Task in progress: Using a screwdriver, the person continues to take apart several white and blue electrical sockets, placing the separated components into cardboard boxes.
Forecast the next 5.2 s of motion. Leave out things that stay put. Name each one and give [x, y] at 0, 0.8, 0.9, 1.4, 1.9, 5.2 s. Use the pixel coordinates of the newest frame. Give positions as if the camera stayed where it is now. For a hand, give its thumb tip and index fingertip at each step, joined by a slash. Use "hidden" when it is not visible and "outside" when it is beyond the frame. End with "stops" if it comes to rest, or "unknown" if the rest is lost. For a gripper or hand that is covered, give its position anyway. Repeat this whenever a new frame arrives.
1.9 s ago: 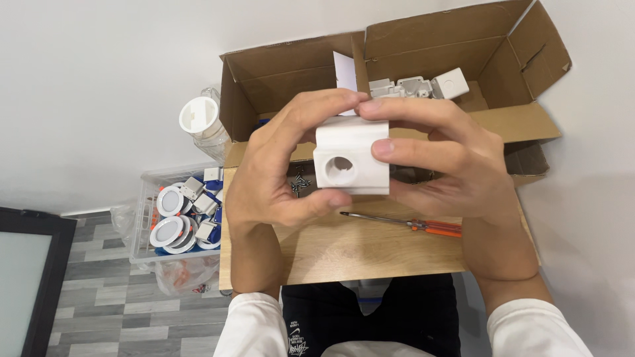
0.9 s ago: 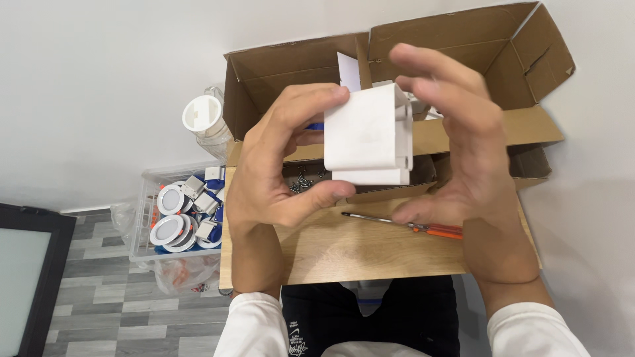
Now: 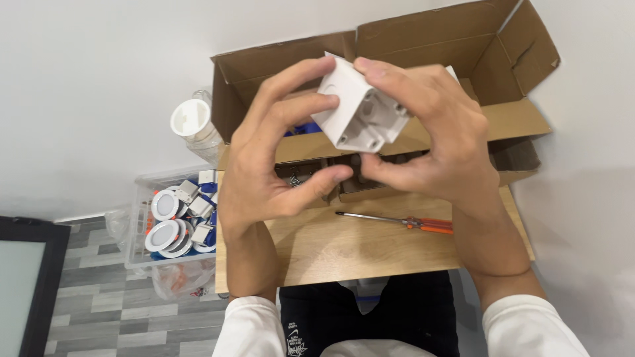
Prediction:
white socket housing: [359, 107] [474, 60] [472, 70] [463, 99] hidden hidden
left hand: [350, 167]/[334, 100] [419, 338]/[435, 316] [385, 334]/[443, 334] outside [358, 342]/[382, 345] [224, 221]/[216, 202]
right hand: [357, 129]/[374, 74] [480, 81]/[494, 54] [481, 90]/[486, 53] [475, 97]/[464, 88] [381, 106]/[386, 106] unknown

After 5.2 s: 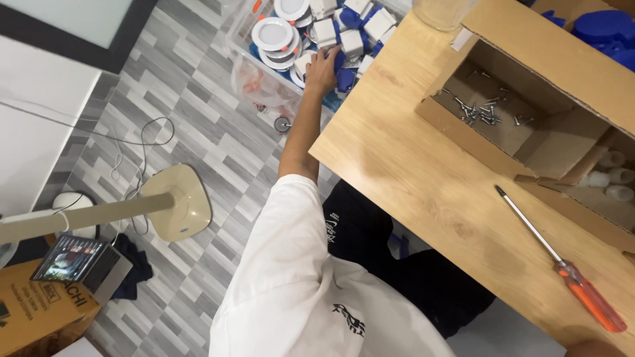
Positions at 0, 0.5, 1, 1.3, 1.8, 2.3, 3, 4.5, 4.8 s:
white and blue socket: [308, 64] [328, 57] [328, 95] [432, 196] [498, 245] [497, 250] [502, 249] [497, 245] [495, 247]
white plastic cap nut: hidden hidden [334, 78] [437, 183] [492, 232] [497, 241] hidden [493, 234] [492, 235]
left hand: [331, 75]/[338, 47] [331, 73]/[322, 45] [340, 117]/[314, 80] [428, 220]/[448, 179] [482, 264]/[525, 245] [521, 270]/[543, 267] [528, 270]/[535, 256] [507, 270]/[493, 250] [508, 269]/[520, 249]

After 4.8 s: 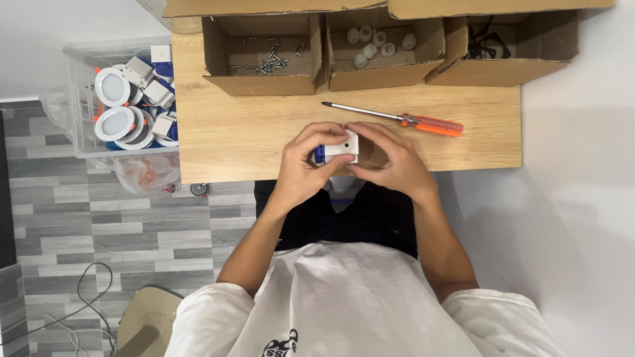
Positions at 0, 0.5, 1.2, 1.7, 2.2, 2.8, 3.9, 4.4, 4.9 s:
white and blue socket: [337, 150] [338, 149] [339, 153] [335, 148] [334, 161] [305, 141] [317, 153] stops
orange-handled screwdriver: [394, 117] [394, 117] [394, 117] [394, 117] [394, 117] [396, 124] [415, 168] stops
white plastic cap nut: [345, 145] [346, 146] [345, 146] [345, 52] [405, 64] stops
left hand: [354, 157]/[346, 138] [353, 158]/[346, 135] [352, 153]/[358, 138] [355, 66]/[356, 52] [345, 165]/[358, 161] [294, 169]/[309, 128] [330, 170]/[309, 141] stops
right hand: [347, 166]/[349, 126] [347, 167]/[349, 126] [346, 167]/[349, 128] [345, 168]/[347, 128] [400, 150]/[416, 113] [419, 142]/[427, 128] [461, 171]/[459, 162] [450, 179]/[449, 167] [441, 186]/[449, 173]

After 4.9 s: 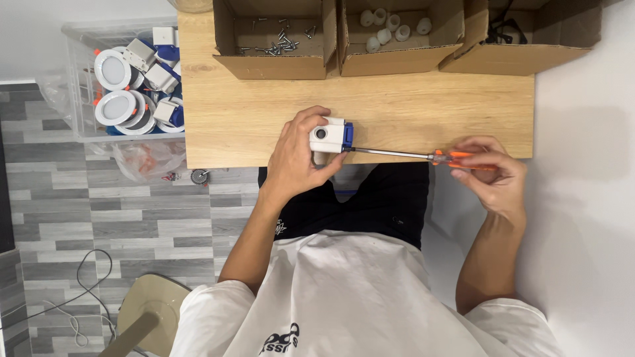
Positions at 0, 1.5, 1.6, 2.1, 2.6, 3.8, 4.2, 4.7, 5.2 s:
white and blue socket: [330, 136] [336, 131] [335, 130] [333, 131] [333, 128] [333, 124] [333, 127] [338, 126] [338, 123]
orange-handled screwdriver: [427, 156] [429, 157] [429, 156] [432, 160] [429, 160] [436, 168] [437, 166] [434, 160] [430, 157]
right hand: [454, 173]/[465, 159] [460, 167]/[473, 151] [458, 171]/[475, 141] [471, 167]/[477, 157] [475, 160]/[465, 146] [478, 171]/[481, 163] [472, 183]/[496, 175] [473, 160]/[476, 149] [477, 151]/[469, 141]

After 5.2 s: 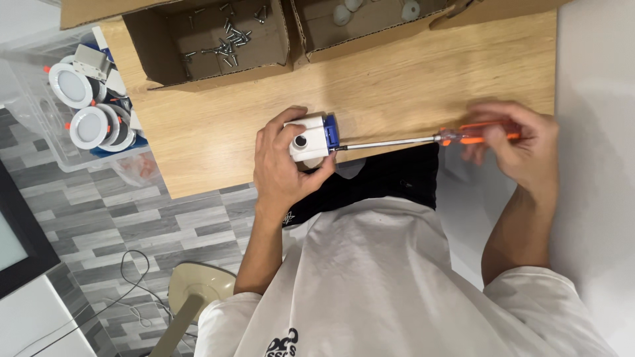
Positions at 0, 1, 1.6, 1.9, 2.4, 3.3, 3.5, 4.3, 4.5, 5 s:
orange-handled screwdriver: [429, 139] [437, 139] [448, 134] [450, 134] [459, 126] [453, 120] [444, 124] [433, 126] stops
left hand: [333, 150]/[301, 130] [333, 150]/[303, 129] [341, 166]/[336, 154] [333, 157]/[339, 153] [250, 81]/[237, 79] [340, 143]/[324, 126] stops
right hand: [482, 128]/[472, 112] [477, 154]/[495, 134] [500, 148]/[523, 144] [507, 148]/[528, 145] [515, 137]/[535, 131] [528, 120]/[527, 110] [517, 122]/[516, 112] [497, 115]/[492, 112] [485, 116]/[476, 117] [472, 135]/[484, 122]

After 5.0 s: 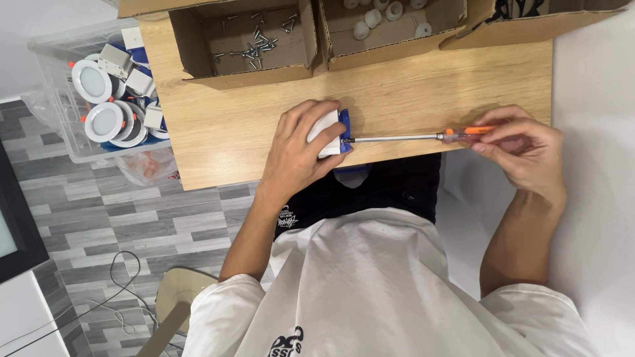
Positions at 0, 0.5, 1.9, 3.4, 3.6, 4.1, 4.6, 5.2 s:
left hand: [353, 145]/[341, 128] [353, 145]/[340, 128] [352, 146]/[341, 126] [340, 142]/[340, 128] stops
right hand: [474, 148]/[486, 137] [476, 136]/[481, 124] [479, 141]/[488, 129] [473, 153]/[484, 133] [482, 134]/[473, 129] [475, 148]/[483, 128] [479, 142]/[487, 129] [481, 144]/[486, 136]

